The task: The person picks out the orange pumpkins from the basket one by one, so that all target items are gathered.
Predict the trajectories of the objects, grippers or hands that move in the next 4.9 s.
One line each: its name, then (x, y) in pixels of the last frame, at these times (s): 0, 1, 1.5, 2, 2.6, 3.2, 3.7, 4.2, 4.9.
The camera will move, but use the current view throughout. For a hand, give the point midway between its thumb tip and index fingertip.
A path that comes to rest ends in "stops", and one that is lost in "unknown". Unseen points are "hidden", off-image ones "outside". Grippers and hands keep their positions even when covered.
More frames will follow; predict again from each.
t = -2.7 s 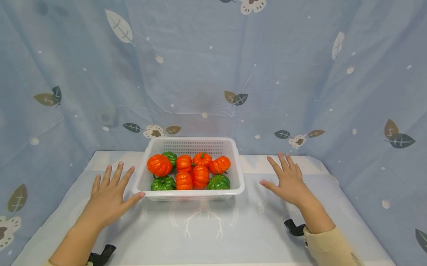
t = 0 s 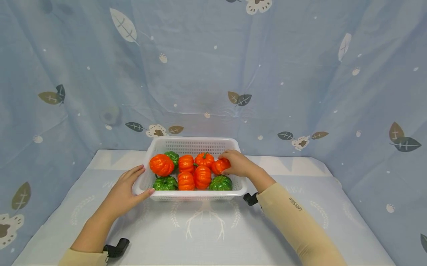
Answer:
small orange pumpkin: (222, 166) (235, 158) (258, 158) (266, 163) (265, 169) (262, 168) (264, 167) (266, 167) (260, 167)
right hand: (218, 167) (237, 161) (259, 160) (266, 164) (266, 166) (265, 165) (266, 162) (266, 166) (262, 165)

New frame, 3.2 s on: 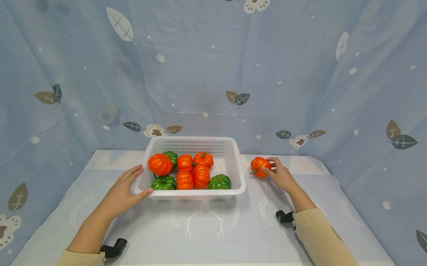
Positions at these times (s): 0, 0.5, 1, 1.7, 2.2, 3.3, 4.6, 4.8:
right hand: (263, 164) (265, 161) (265, 165) (260, 164) (260, 164) (256, 156) (202, 171) (201, 173)

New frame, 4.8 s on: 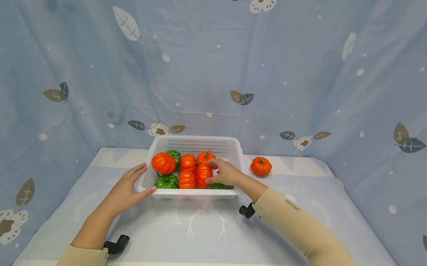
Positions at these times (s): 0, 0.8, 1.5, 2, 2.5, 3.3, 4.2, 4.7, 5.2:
small orange pumpkin: (204, 175) (204, 175) (206, 167) (223, 158) (247, 156) (285, 158) (283, 169) stops
right hand: (204, 172) (201, 173) (203, 163) (218, 154) (242, 153) (280, 156) (277, 166) (275, 166) (282, 166)

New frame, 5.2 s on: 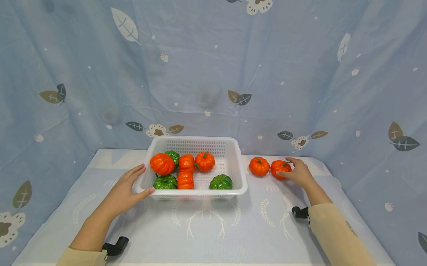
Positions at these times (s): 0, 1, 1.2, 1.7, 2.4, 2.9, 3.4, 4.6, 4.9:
small orange pumpkin: (185, 180) (185, 180) (185, 180) (185, 180) (185, 180) (185, 180) (185, 180) (188, 180) (193, 177)
right hand: (280, 165) (279, 167) (280, 164) (275, 156) (221, 160) (190, 171) (181, 177) (183, 177) (189, 171)

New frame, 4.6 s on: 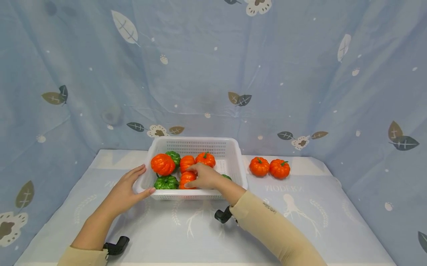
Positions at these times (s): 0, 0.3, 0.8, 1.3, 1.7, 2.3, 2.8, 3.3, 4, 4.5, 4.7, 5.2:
small orange pumpkin: (189, 180) (194, 177) (210, 163) (232, 158) (255, 157) (285, 163) (298, 164) (306, 166) (300, 169) stops
right hand: (183, 177) (189, 172) (209, 158) (234, 155) (259, 154) (288, 160) (303, 163) (309, 167) (306, 172) stops

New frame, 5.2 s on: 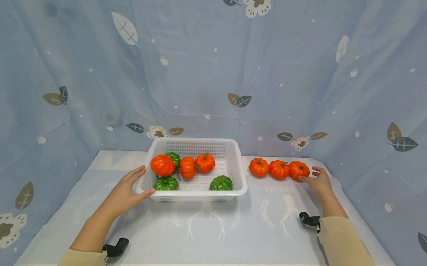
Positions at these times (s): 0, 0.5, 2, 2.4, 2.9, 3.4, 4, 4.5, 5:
small orange pumpkin: (205, 163) (205, 163) (205, 163) (205, 163) (205, 163) (205, 163) (207, 156) (213, 151) (223, 158)
right hand: (306, 173) (300, 154) (211, 146) (208, 154) (205, 158) (204, 163) (206, 155) (212, 148) (224, 156)

